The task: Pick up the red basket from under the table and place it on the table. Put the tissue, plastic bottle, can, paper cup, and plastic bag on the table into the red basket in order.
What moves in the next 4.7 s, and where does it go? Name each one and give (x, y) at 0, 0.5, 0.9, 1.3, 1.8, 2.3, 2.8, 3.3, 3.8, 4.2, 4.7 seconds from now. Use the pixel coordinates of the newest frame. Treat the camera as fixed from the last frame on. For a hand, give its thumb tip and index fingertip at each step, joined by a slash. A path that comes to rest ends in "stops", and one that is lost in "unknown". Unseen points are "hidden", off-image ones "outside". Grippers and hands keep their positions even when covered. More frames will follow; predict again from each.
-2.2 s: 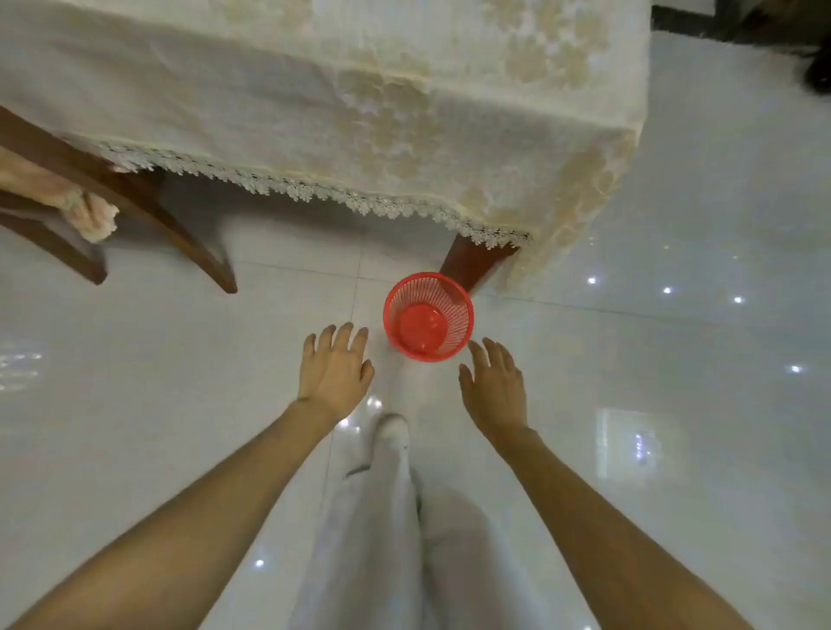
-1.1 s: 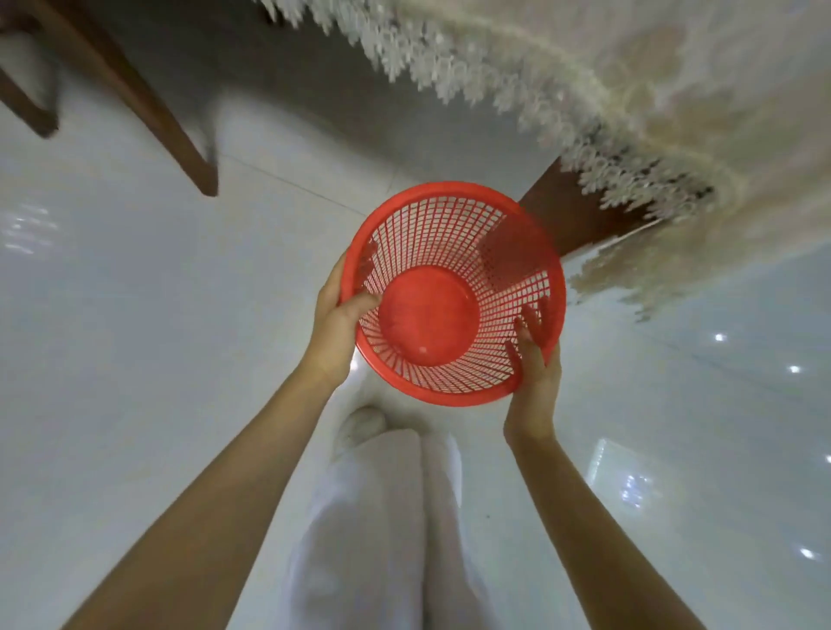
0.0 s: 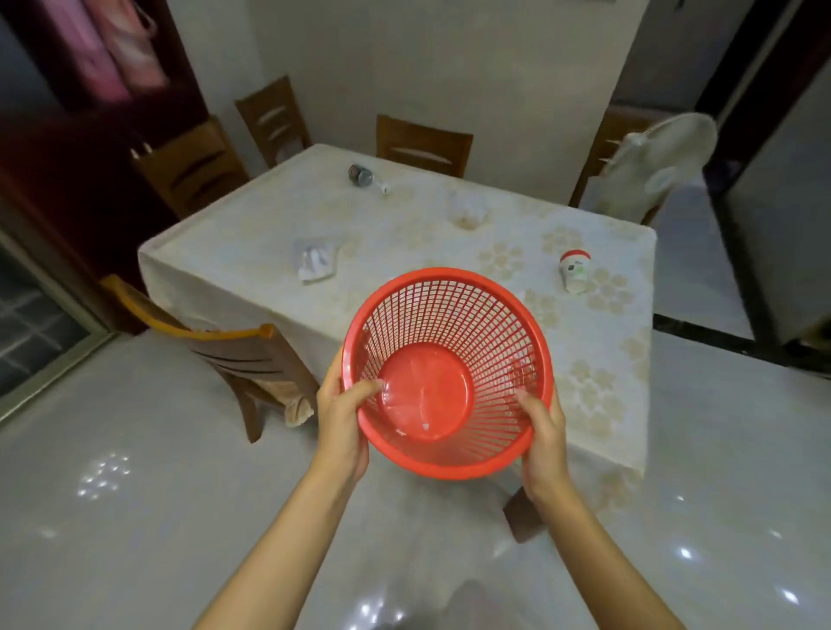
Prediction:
red plastic basket: (447, 373) (401, 272) (358, 196) (329, 191) (337, 198) (243, 169) (211, 183) (224, 204) (233, 201) (226, 181) (211, 152)
crumpled white tissue: hidden hidden (428, 267) (410, 293) (365, 150) (230, 186) (186, 193) (196, 216) (209, 217) hidden hidden
whitish crumpled plastic bag: (316, 260) (316, 260) (316, 260) (316, 260) (316, 260) (316, 260) (303, 252) (311, 229) (218, 157) (199, 177) (182, 148)
left hand: (384, 385)/(373, 337) (358, 266)/(351, 240) (321, 191)/(314, 171) (292, 180)/(294, 157) (302, 184)/(305, 158) (209, 156)/(207, 134) (180, 166)/(186, 151) (192, 182)/(201, 167) (197, 181)/(211, 163) (188, 163)/(199, 148) (183, 134)/(193, 120)
right hand: (514, 391)/(515, 363) (451, 270)/(450, 258) (412, 263)/(422, 260) (407, 292)/(411, 288) (365, 153)/(371, 144) (329, 172)/(344, 164) (296, 268)/(319, 253) (308, 239)/(325, 237) (227, 183)/(245, 168) (234, 160)/(255, 152) (259, 160)/(280, 150)

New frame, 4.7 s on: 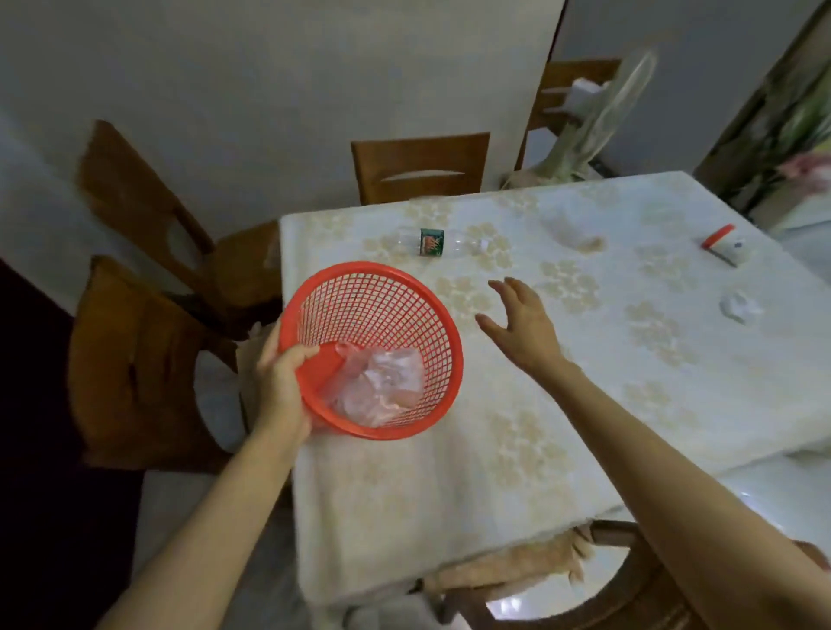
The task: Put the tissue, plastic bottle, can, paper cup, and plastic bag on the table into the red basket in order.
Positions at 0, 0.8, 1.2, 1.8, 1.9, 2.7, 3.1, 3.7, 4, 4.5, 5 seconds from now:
red plastic basket: (370, 349) (340, 268) (330, 265) (377, 328) (420, 376) outside (817, 396) (739, 349) (759, 327) (788, 286) outside
whitish crumpled plastic bag: (377, 384) (328, 260) (320, 254) (338, 365) (378, 443) outside outside outside outside outside outside
clear plastic bottle with green label: (440, 242) (433, 242) (430, 236) (455, 268) (500, 321) outside (787, 382) (729, 342) (749, 320) (770, 280) outside
crumpled white tissue: (741, 307) (741, 307) (741, 307) (741, 307) (741, 307) (741, 307) (741, 307) (741, 307) (738, 310) (819, 239) outside
left hand: (319, 353)/(307, 311) (306, 259)/(297, 228) (293, 258)/(283, 223) (320, 312)/(316, 271) (351, 356)/(356, 307) outside (774, 392)/(764, 346) (733, 362)/(708, 326) (757, 339)/(726, 307) (778, 288)/(750, 259) outside
right hand: (479, 315)/(494, 282) (421, 258)/(424, 226) (426, 251)/(426, 221) (453, 302)/(426, 235) (497, 362)/(469, 295) outside outside (718, 324)/(708, 299) (741, 318)/(735, 302) (816, 253)/(813, 236) outside

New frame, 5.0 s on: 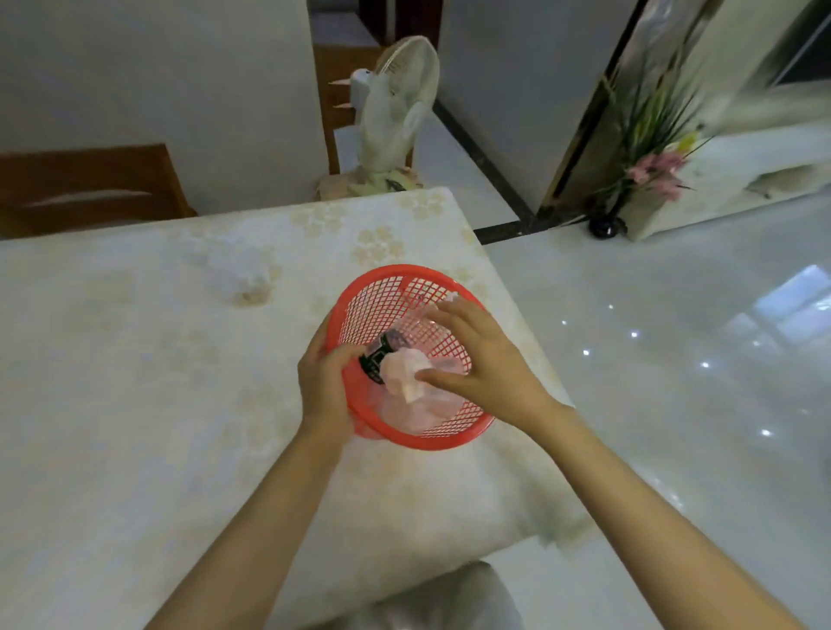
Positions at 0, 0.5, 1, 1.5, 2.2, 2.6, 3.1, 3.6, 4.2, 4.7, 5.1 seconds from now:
red plastic basket: (415, 357) (452, 339) (429, 357) (465, 304) (507, 247) (411, 291) (344, 278) (338, 258) (369, 226) (531, 311) (785, 456)
whitish crumpled plastic bag: (423, 404) (473, 368) (456, 380) (489, 322) (531, 248) (441, 287) (370, 268) (360, 246) (389, 217) (535, 284) (739, 405)
clear plastic bottle with green label: (397, 342) (443, 333) (417, 353) (453, 301) (499, 240) (400, 287) (329, 277) (324, 257) (361, 227) (540, 333) (755, 460)
white paper cup with red rim: (422, 290) (422, 290) (419, 286) (481, 208) (511, 279) (425, 320) (365, 302) (360, 279) (388, 252) (546, 325) (776, 452)
clear knotted plastic bag: (243, 274) (243, 274) (243, 274) (243, 274) (243, 274) (243, 274) (243, 274) (251, 259) (315, 119) (500, 329) (787, 499)
left hand: (361, 352)/(354, 309) (427, 362)/(386, 332) (410, 390)/(365, 367) (446, 327)/(405, 309) (511, 277)/(481, 264) (421, 319)/(380, 322) (354, 302)/(316, 314) (355, 274)/(319, 290) (388, 246)/(354, 258) (585, 333)/(563, 361) outside
right hand: (417, 373)/(424, 312) (495, 275)/(492, 248) (417, 299)/(435, 266) (487, 219)/(487, 180) (507, 186)/(472, 168) (344, 252)/(319, 235) (249, 259)/(221, 244) (243, 236)/(240, 241) (299, 82)/(289, 86) (539, 249)/(503, 247) (698, 409)/(647, 425)

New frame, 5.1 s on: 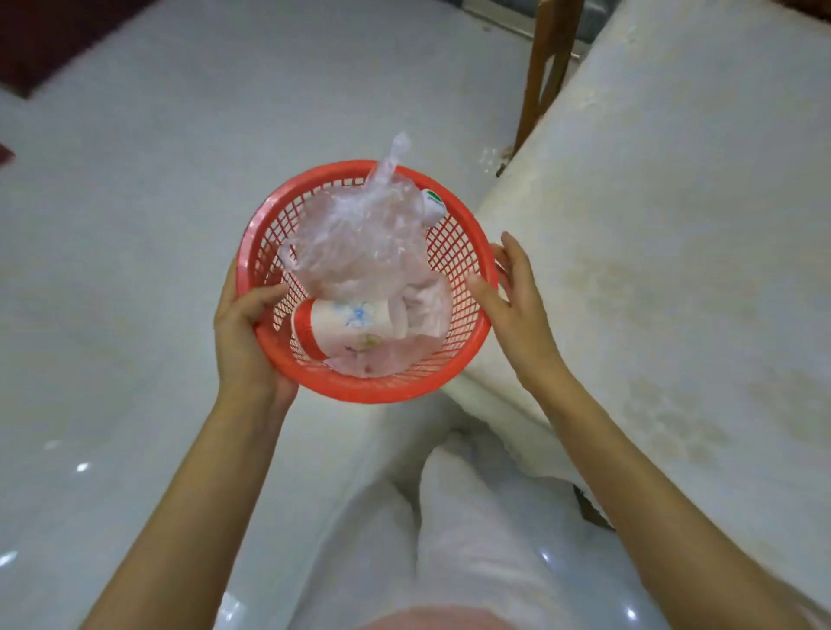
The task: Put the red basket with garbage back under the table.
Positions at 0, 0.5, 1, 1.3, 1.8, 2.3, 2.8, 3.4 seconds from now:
red plastic basket: (367, 281) (241, 187) (281, 30) (327, 9) (423, 59) (408, 149) (392, 246) (396, 303)
whitish crumpled plastic bag: (409, 338) (271, 222) (280, 70) (304, 41) (382, 67) (376, 139) (371, 236) (380, 295)
clear plastic bottle with green label: (426, 209) (289, 133) outside outside (459, 65) (416, 173) (390, 266) (392, 319)
white paper cup with red rim: (348, 326) (217, 214) (255, 47) (299, 15) (404, 50) (402, 134) (390, 233) (396, 291)
clear knotted plastic bag: (364, 236) (243, 156) (293, 9) outside (456, 58) (428, 165) (403, 259) (406, 311)
left hand: (289, 295)/(279, 242) (175, 187)/(167, 150) (227, 14)/outside outside (418, 19)/(458, 19) (424, 119)/(452, 144) (410, 230)/(423, 243) (409, 286)/(421, 295)
right hand: (465, 272)/(496, 234) (310, 198)/(325, 166) (331, 58)/(352, 42) (355, 44)/(382, 35) (410, 89)/(437, 110) (380, 164)/(390, 190) (367, 254)/(372, 271) (373, 311)/(374, 324)

